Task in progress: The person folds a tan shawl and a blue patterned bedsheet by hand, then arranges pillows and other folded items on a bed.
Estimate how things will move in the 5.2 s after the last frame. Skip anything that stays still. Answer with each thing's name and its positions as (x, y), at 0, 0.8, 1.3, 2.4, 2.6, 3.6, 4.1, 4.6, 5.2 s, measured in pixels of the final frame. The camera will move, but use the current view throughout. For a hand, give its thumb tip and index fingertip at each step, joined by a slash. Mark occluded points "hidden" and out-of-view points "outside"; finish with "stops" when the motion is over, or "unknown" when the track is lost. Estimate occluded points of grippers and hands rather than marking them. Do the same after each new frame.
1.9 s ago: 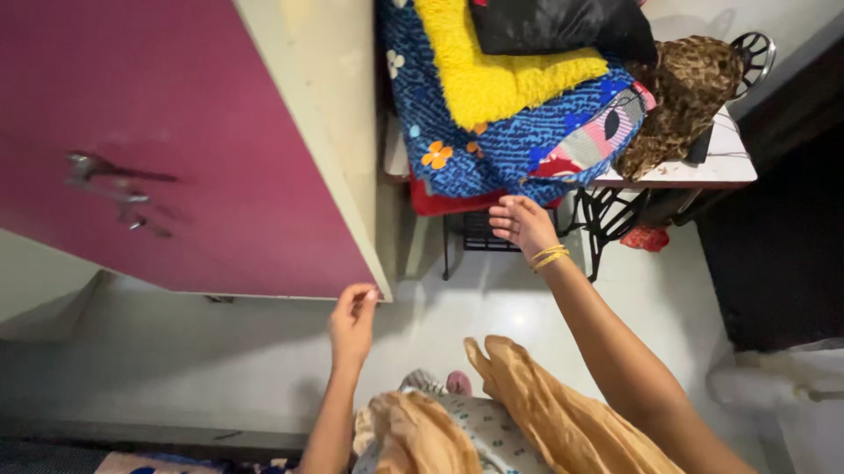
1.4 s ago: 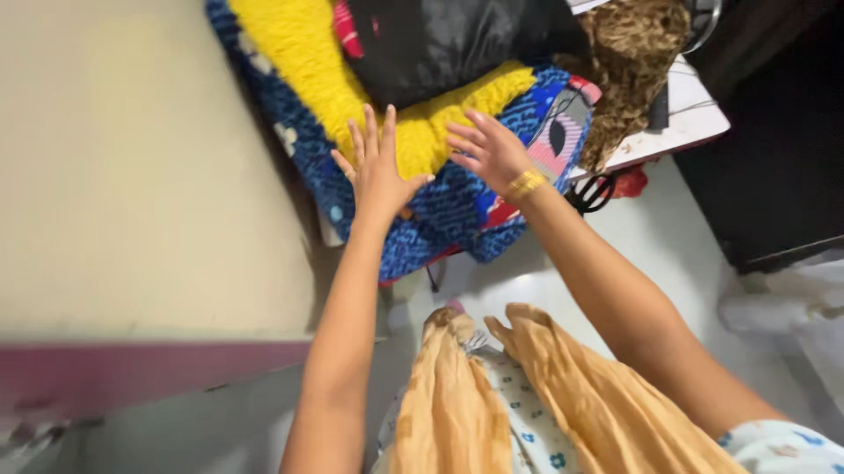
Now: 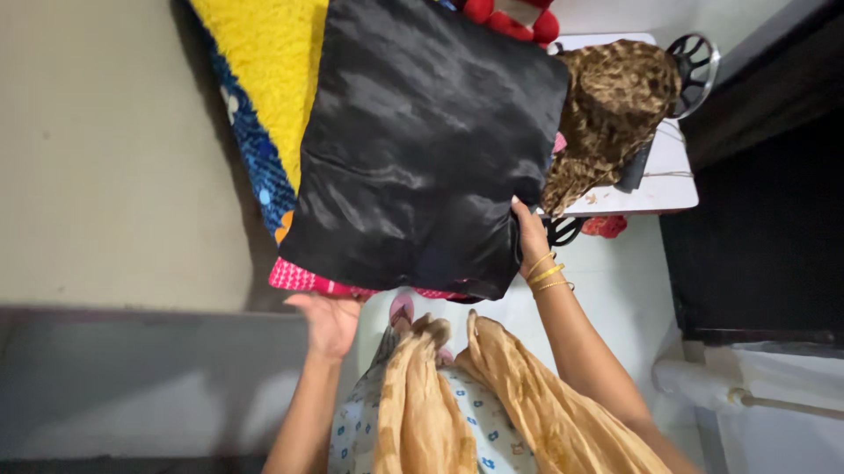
black satin cushion with pink filling: (422, 151) (390, 374) outside outside outside outside outside outside outside
left hand: (305, 294)/(335, 256) (341, 435)/(316, 409) outside outside outside outside outside outside outside
right hand: (517, 203)/(504, 201) (355, 420)/(365, 369) outside outside outside outside outside outside outside

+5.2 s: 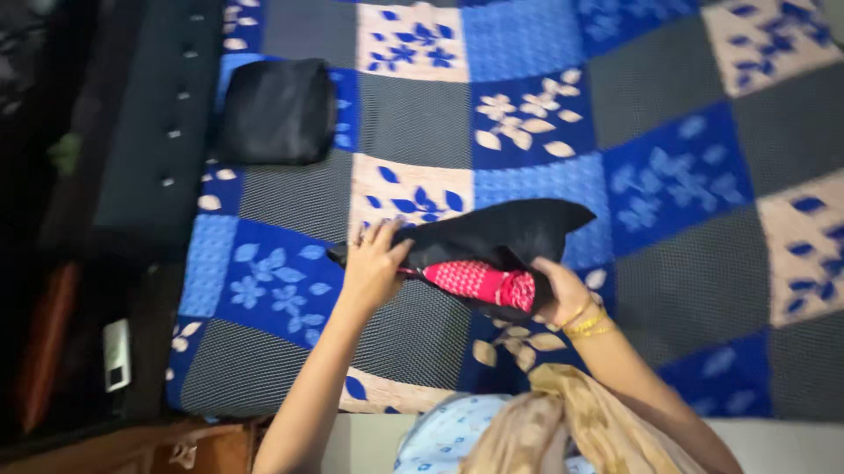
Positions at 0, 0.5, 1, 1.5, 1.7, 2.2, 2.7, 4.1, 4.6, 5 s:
black satin cushion with pink filling: (468, 250) (265, 88) (279, 116) stops
left hand: (400, 273)/(411, 240) (218, 169)/(194, 136) (387, 314)/(386, 303) (472, 290)/(469, 284) (549, 345)/(548, 342) (820, 388)/(802, 379) outside outside outside outside
right hand: (535, 259)/(527, 265) (312, 114)/(320, 94) (462, 279)/(462, 282) (498, 327)/(494, 320) (570, 354)/(572, 350) outside/(837, 388) outside outside outside outside

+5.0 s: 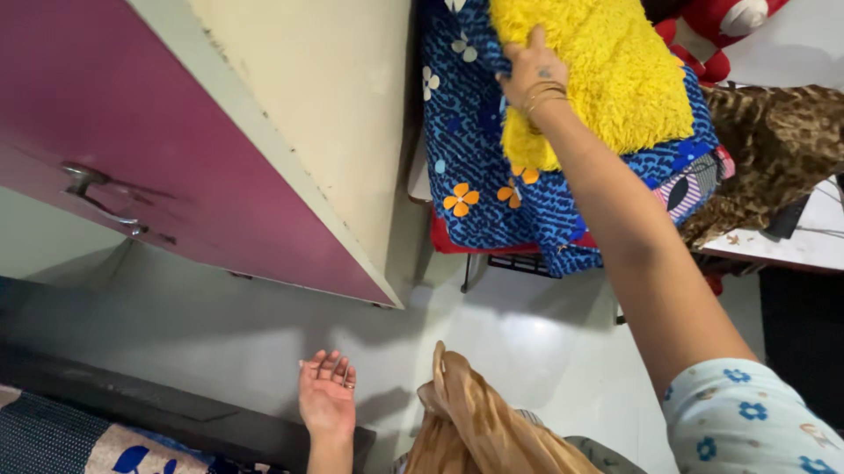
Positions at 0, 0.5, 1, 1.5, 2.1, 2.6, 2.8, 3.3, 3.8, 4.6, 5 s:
yellow fluffy cushion: (600, 79) (664, 331) outside outside outside outside outside outside outside outside outside
blue floral pillow: (593, 191) (500, 278) (419, 457) outside outside outside outside outside outside outside outside
left hand: (303, 364)/(322, 357) (281, 377)/(320, 353) outside/(335, 465) outside outside outside outside outside outside unknown
right hand: (501, 79)/(506, 55) (571, 244)/(577, 187) outside/(430, 418) outside/(416, 467) outside outside outside outside outside outside outside

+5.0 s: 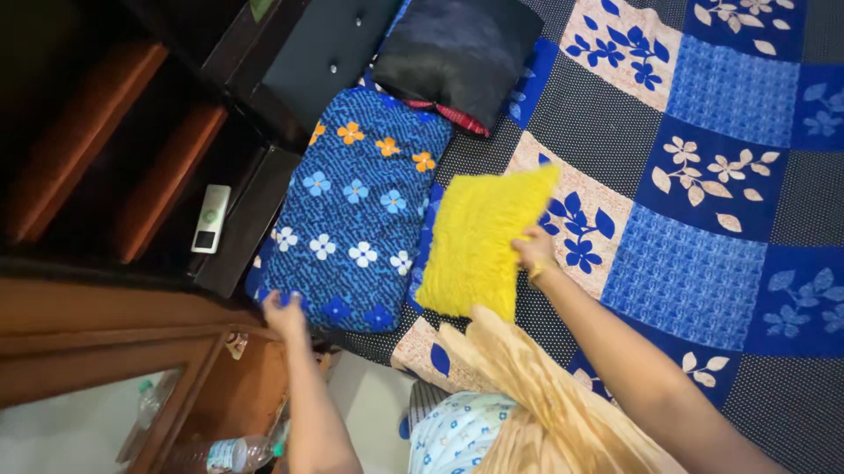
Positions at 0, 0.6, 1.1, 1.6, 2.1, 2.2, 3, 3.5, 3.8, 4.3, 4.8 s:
yellow fluffy cushion: (481, 240) (511, 90) (427, 35) (427, 35) (427, 35) (427, 35) hidden hidden hidden hidden hidden
blue floral pillow: (353, 211) (367, 198) (367, 198) (367, 198) (367, 198) (367, 198) hidden hidden hidden hidden hidden
left hand: (295, 286)/(273, 281) (431, 262)/(418, 245) (416, 288)/(403, 275) (501, 269)/(499, 255) (626, 370)/(620, 359) (676, 392)/(672, 379) outside outside outside outside outside
right hand: (514, 242)/(522, 232) (563, 62)/(554, 47) (556, 188)/(551, 188) (606, 309)/(606, 305) (785, 408)/(788, 413) outside outside outside outside outside outside

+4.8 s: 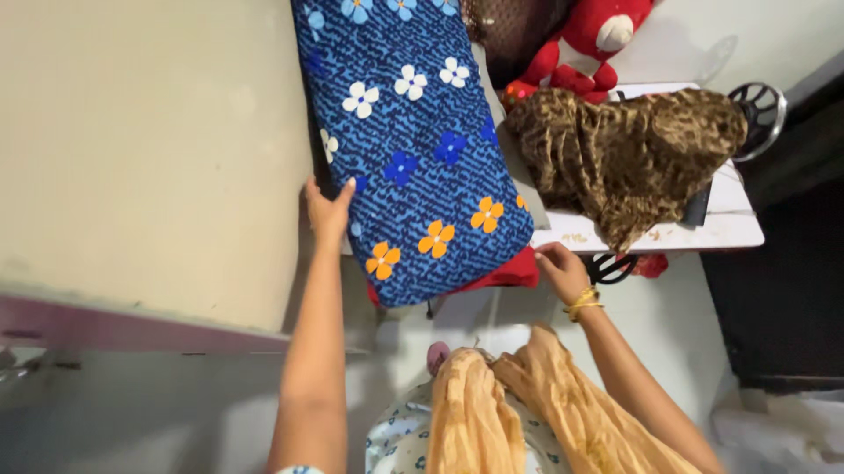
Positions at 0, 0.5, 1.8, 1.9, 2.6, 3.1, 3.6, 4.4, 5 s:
blue floral pillow: (409, 138) (409, 155) (373, 396) (371, 432) outside outside outside outside outside
flat grey cushion: (514, 158) (514, 158) (440, 155) (437, 192) (384, 371) (309, 463) outside outside outside
left hand: (352, 184)/(311, 177) (404, 196)/(392, 170) outside outside outside outside outside outside outside
right hand: (537, 258)/(536, 254) (496, 194)/(501, 161) (471, 235)/(464, 227) (461, 283)/(452, 267) (391, 438)/(386, 422) (298, 463)/(302, 459) outside outside outside

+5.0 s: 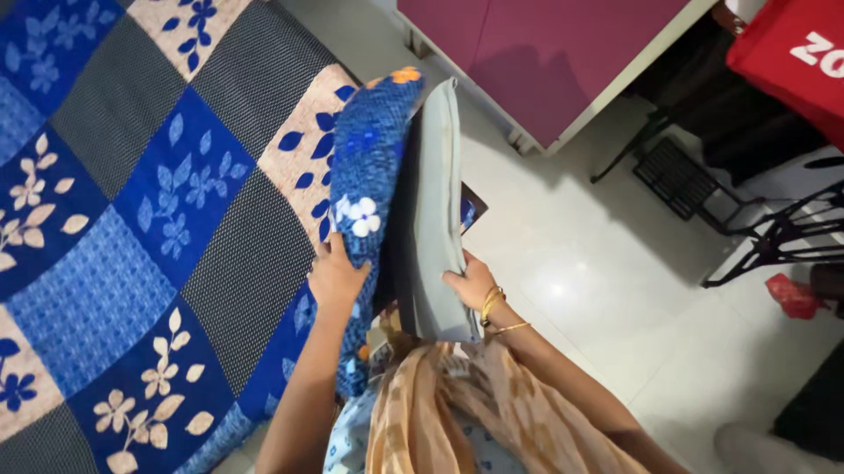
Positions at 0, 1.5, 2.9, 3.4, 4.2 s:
blue floral pillow: (363, 211) (19, 439) outside stops
flat grey cushion: (433, 217) (133, 339) outside outside outside
left hand: (368, 264)/(336, 239) outside outside outside outside
right hand: (446, 272)/(452, 249) (173, 349)/(173, 326) outside outside outside

